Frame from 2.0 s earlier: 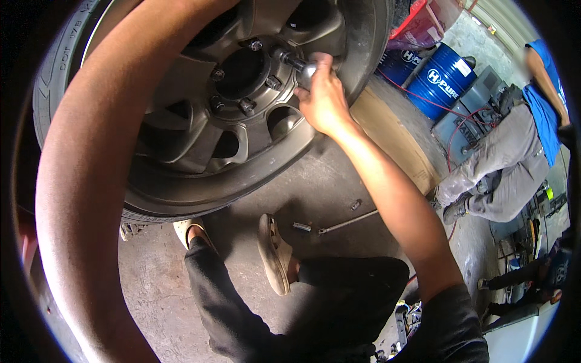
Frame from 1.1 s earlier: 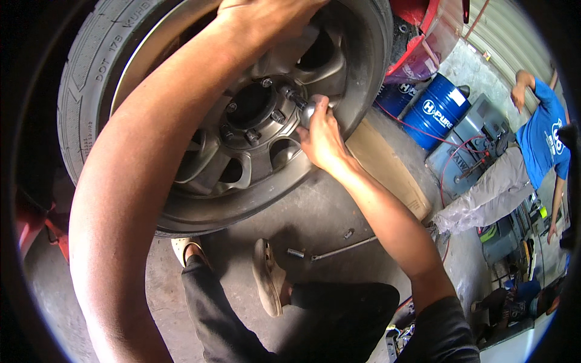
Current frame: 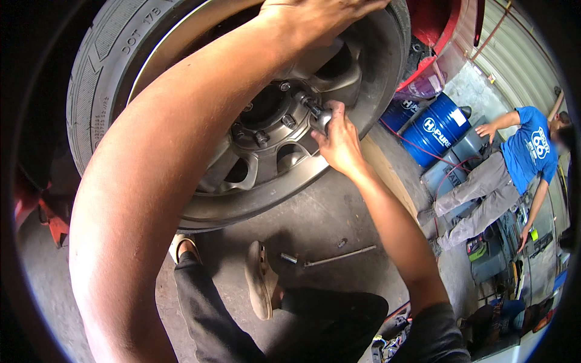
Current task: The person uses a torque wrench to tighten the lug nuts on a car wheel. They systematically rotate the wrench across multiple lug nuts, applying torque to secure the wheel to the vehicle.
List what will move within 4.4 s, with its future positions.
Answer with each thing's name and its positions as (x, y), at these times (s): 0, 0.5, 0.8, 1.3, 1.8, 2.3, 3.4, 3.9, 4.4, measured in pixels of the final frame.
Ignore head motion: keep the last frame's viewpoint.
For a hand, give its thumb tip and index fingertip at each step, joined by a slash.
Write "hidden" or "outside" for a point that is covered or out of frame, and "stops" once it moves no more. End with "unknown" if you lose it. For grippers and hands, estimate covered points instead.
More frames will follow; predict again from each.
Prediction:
chrome ratchet wrench with grey and green handle: (322, 120) (323, 119) (284, 158) (280, 155) (282, 150) (282, 154) (320, 121) stops
right hand: (311, 130)/(327, 107) (318, 131)/(333, 107) (309, 124)/(314, 121) (312, 119)/(317, 117) (306, 121)/(308, 120) (309, 115)/(315, 115) (314, 125)/(324, 108) stops

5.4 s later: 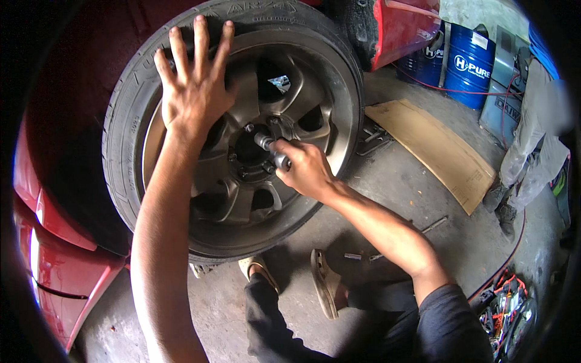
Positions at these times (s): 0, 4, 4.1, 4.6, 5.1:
chrome ratchet wrench with grey and green handle: (281, 160) (242, 192) (242, 196) (254, 193) (251, 191)
left hand: (227, 80)/(233, 27) (164, 107)/(157, 62) (162, 108)/(156, 61) (168, 100)/(161, 50) (161, 108)/(159, 55)
right hand: (282, 166)/(275, 148) (249, 155)/(260, 137) (252, 154)/(264, 132) (255, 150)/(260, 141) (254, 151)/(260, 143)

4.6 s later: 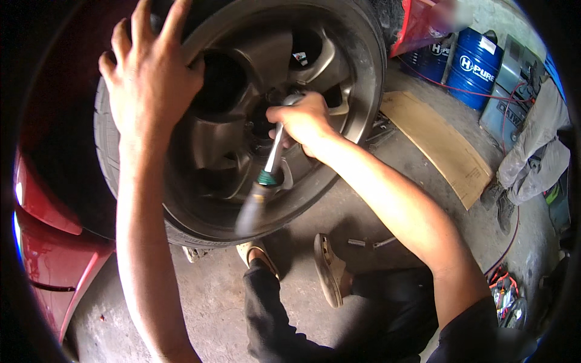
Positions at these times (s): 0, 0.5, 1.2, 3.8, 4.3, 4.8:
chrome ratchet wrench with grey and green handle: (270, 168) (267, 165) (351, 106) (263, 167) stops
left hand: (187, 48)/outside (176, 58)/outside (185, 56)/outside unknown
right hand: (275, 119)/(281, 111) (274, 121)/(280, 113) (304, 115)/(299, 101) (271, 112)/(276, 114) (266, 112)/(273, 117) (273, 117)/(278, 115)

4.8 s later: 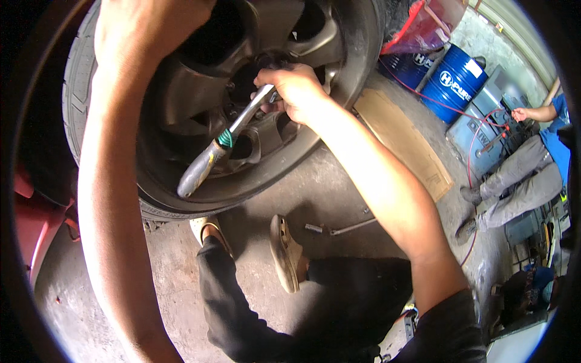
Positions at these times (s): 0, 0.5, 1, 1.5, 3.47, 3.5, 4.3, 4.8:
chrome ratchet wrench with grey and green handle: (231, 132) (240, 137) (239, 134) (248, 136) (283, 93) (281, 94) (252, 123) (320, 72)
right hand: (258, 82)/(263, 81) (258, 86)/(268, 79) (254, 86)/(267, 78) (263, 83)/(271, 83) (275, 104)/(289, 88) (272, 106)/(285, 98) (241, 121)/(242, 124) (304, 73)/(310, 69)

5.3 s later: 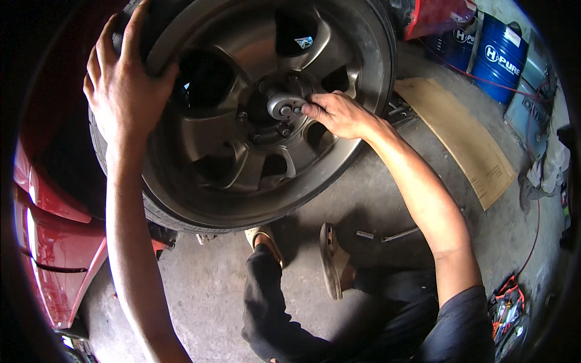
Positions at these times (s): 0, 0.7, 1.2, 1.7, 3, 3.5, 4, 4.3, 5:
chrome ratchet wrench with grey and green handle: (300, 107) (301, 105) (247, 158) (339, 90) (325, 84) (303, 135) (277, 150) (289, 149) (290, 103)
left hand: (167, 51)/outside (159, 56)/(148, 2) (158, 67)/(145, 2) (158, 66)/(141, 7) unknown
right hand: (300, 112)/(317, 114) (311, 112)/(316, 101) (241, 124)/(246, 131) (314, 102)/(287, 88) (299, 100)/(275, 85) (284, 108)/(293, 93) (264, 94)/(288, 87) (264, 107)/(294, 79) (271, 118)/(291, 102)

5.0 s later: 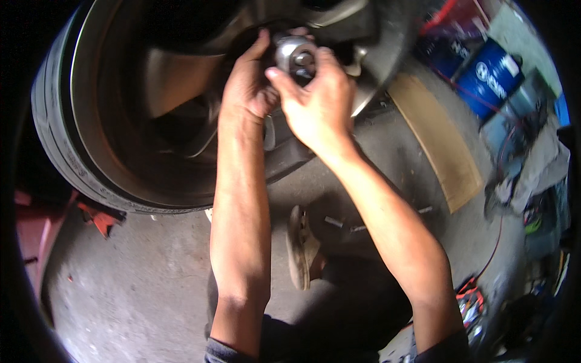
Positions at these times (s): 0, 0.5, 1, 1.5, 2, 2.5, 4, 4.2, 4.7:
chrome ratchet wrench with grey and green handle: (297, 60) (313, 96) (313, 95) (310, 53) (289, 94) (315, 45) (306, 55) (288, 95) (297, 54)
left hand: (257, 32)/(297, 32) (269, 27)/(292, 22) (269, 26)/(294, 21) (276, 23)/(290, 26) (278, 30)/(300, 28) (278, 23)/(293, 28) (274, 28)/(288, 27) stops
right hand: (272, 71)/(301, 57) (286, 59)/(298, 48) (291, 63)/(308, 51) (310, 66)/(312, 38) (279, 59)/(281, 61) (301, 63)/(309, 49) (292, 65)/(311, 50) (280, 74)/(296, 63) (290, 68)/(312, 50)

